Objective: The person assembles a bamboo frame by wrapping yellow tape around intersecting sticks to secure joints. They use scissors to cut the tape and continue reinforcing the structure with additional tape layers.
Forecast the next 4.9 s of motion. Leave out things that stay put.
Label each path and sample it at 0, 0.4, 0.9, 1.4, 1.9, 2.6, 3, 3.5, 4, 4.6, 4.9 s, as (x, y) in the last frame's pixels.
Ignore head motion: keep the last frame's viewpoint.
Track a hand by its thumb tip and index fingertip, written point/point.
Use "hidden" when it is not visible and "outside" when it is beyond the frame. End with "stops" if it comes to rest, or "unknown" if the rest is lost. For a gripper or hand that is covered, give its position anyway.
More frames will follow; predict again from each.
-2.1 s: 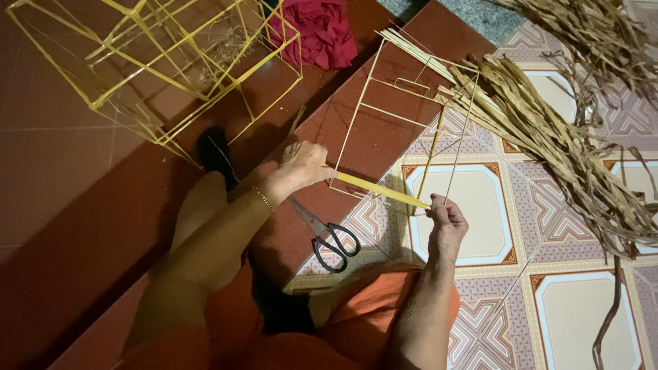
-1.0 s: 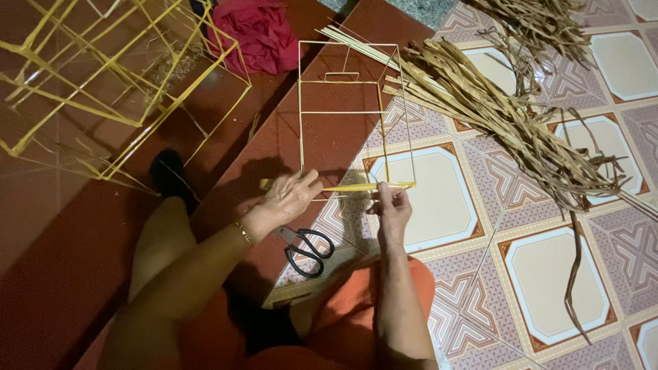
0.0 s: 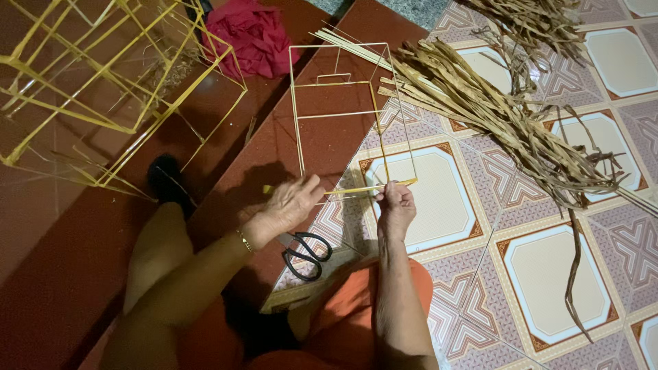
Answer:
small box-shaped stick frame: (347, 123) (347, 121) (345, 120) (345, 122) (344, 123) (345, 124) (344, 123) (340, 125) (342, 123) (321, 130) (325, 131)
roll of yellow tape: (279, 190) (288, 194) (287, 195) hidden hidden hidden hidden (285, 202) (288, 203) (331, 211) (354, 215)
left hand: (298, 197)/(313, 194) (320, 201)/(324, 198) (319, 204)/(322, 199) (319, 201)/(318, 200) (322, 199)/(316, 200) (326, 201)/(322, 203) (328, 204)/(323, 211) (325, 199)/(321, 199) (316, 201)/(319, 192) (355, 208)/(357, 207) (367, 206)/(367, 201)
right hand: (392, 184)/(393, 184) (406, 177)/(398, 175) (410, 176)/(409, 169) (405, 177)/(402, 171) (378, 189)/(377, 192) (360, 199)/(352, 199) (360, 191)/(352, 184) (356, 191)/(343, 196) (336, 197)/(324, 195) (369, 194)/(357, 201) (386, 190)/(371, 196)

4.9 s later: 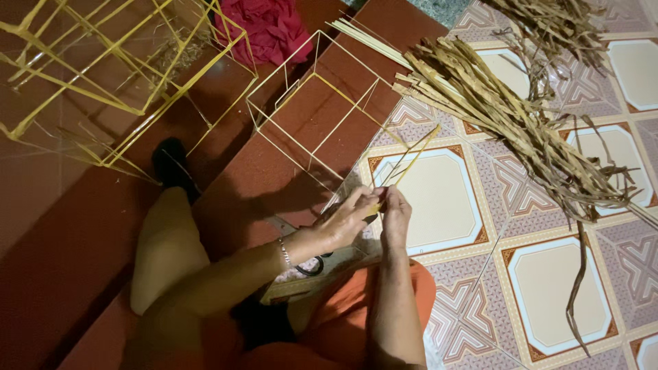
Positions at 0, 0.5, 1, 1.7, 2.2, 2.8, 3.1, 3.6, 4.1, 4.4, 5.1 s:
small box-shaped stick frame: (337, 123) (336, 120) (336, 121) (358, 122) (371, 127) (372, 139) (371, 140) (370, 142) (387, 138) (384, 139) (379, 136)
roll of yellow tape: (360, 211) (357, 225) (355, 204) (373, 194) (319, 171) (277, 160) (259, 145) (255, 140) (268, 158) (277, 170) (283, 178)
left hand: (374, 203)/(374, 197) (363, 246)/(358, 239) (359, 232)/(354, 227) (380, 200)/(363, 208) (316, 164)/(310, 170) (278, 147)/(272, 153) (279, 144)/(262, 142) (284, 146)/(274, 135) (307, 178)/(299, 179) (316, 186)/(308, 186) (321, 202)/(312, 196)
right hand: (394, 187)/(379, 192) (394, 183)/(382, 191) (397, 182)/(383, 189) (414, 200)/(421, 191) (435, 203)/(442, 195) (443, 209)/(451, 203) (443, 208)/(451, 203) (444, 209)/(453, 203) (475, 198)/(474, 205) (418, 184)/(423, 183) (422, 181)/(432, 186)

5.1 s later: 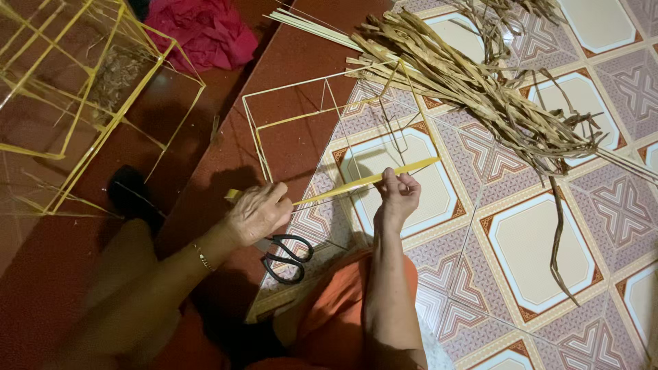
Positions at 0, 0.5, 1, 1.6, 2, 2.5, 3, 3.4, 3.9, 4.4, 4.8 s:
left hand: (289, 214)/(278, 210) (292, 212)/(275, 211) (293, 213)/(275, 211) (293, 213)/(277, 210) (294, 212)/(275, 212) (293, 210)/(279, 209) (291, 208)/(278, 209) (285, 202)/(274, 203) (286, 205)/(271, 206) (279, 200)/(280, 199) (285, 201)/(278, 201)
right hand: (391, 172)/(403, 175) (393, 173)/(393, 172) (413, 168)/(409, 171) (433, 165)/(427, 162) (431, 163)/(420, 164) (371, 184)/(374, 177) (373, 181)/(396, 178) (346, 186)/(346, 184) (341, 181)/(348, 185) (313, 189)/(324, 198) (310, 187)/(318, 191)

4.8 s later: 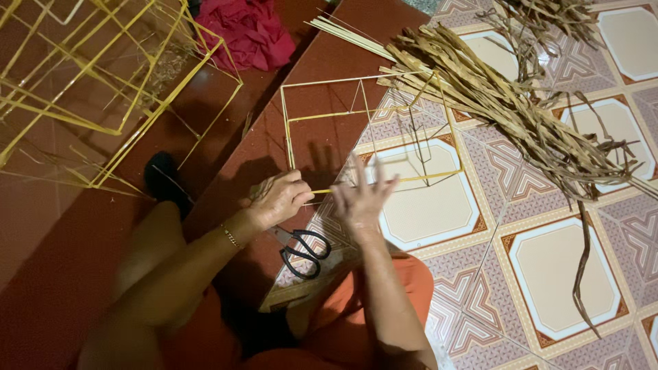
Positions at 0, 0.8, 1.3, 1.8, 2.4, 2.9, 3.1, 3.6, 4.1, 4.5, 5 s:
small box-shaped stick frame: (368, 136) (368, 137) (366, 136) (366, 134) (366, 133) (369, 135) (369, 135) (368, 136) (365, 134) (352, 124) (347, 119)
left hand: (310, 196)/(304, 195) (307, 194)/(302, 194) (306, 190)/(298, 192) (306, 189)/(298, 190) (306, 191)/(300, 191) (307, 191)/(300, 191) (307, 192)/(299, 192) (307, 193)/(298, 193) (306, 190)/(299, 191) (312, 194)/(306, 195) (313, 205)/(313, 208)
right hand: (335, 184)/(343, 190) (384, 176)/(390, 182) (429, 175)/(435, 172) (406, 175)/(406, 169) (452, 170)/(444, 167) (429, 175)/(421, 171) (398, 180)/(398, 175) (390, 180)/(395, 178) (385, 182)/(372, 189) (380, 168)/(371, 170) (361, 176)/(356, 175)

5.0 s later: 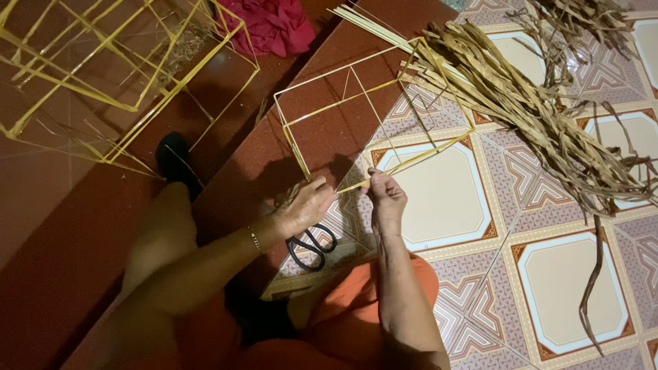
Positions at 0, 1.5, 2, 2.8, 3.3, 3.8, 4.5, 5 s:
small box-shaped stick frame: (368, 115) (356, 118) (353, 118) (359, 119) (358, 114) (373, 117) (370, 121) (367, 121)
roll of yellow tape: hidden (326, 224) (352, 233) (351, 224) (346, 208) (334, 189) (272, 173) (260, 162)
left hand: (327, 199)/(326, 203) (331, 230)/(335, 223) (340, 252)/(349, 240) (346, 250)/(334, 241) (361, 212)/(350, 209) (343, 189)/(330, 192) (289, 173)/(273, 171) (293, 168)/(275, 161)
right hand: (377, 175)/(372, 173) (383, 185)/(380, 177) (385, 185)/(370, 196) (394, 183)/(380, 195) (382, 207)/(384, 188) (404, 203)/(413, 188) (405, 207)/(416, 193) (406, 207)/(416, 193)

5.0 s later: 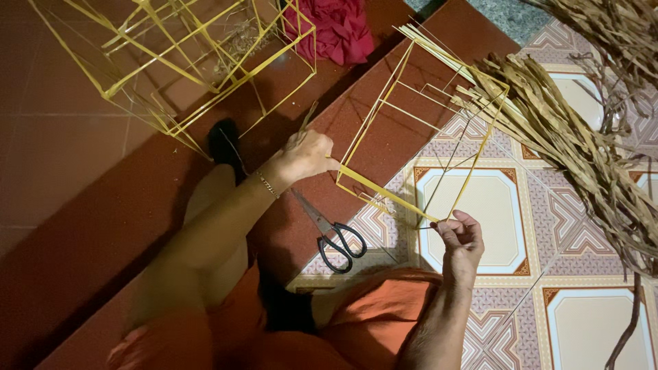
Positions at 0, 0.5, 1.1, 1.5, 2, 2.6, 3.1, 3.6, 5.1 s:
left hand: (339, 167)/(323, 158) (341, 163)/(328, 154) (357, 188)/(350, 185) (366, 196)/(361, 197) (360, 197)/(362, 197) (365, 198)/(358, 197) (366, 199)/(359, 197) (367, 198)/(358, 197) (384, 204)/(372, 203)
right hand: (443, 225)/(455, 213) (444, 224)/(456, 213) (461, 218)/(474, 216) (463, 211)/(456, 218) (433, 204)/(433, 193) (439, 203)/(437, 202) (467, 205)/(453, 200) (475, 206)/(455, 202) (442, 196)/(428, 209)

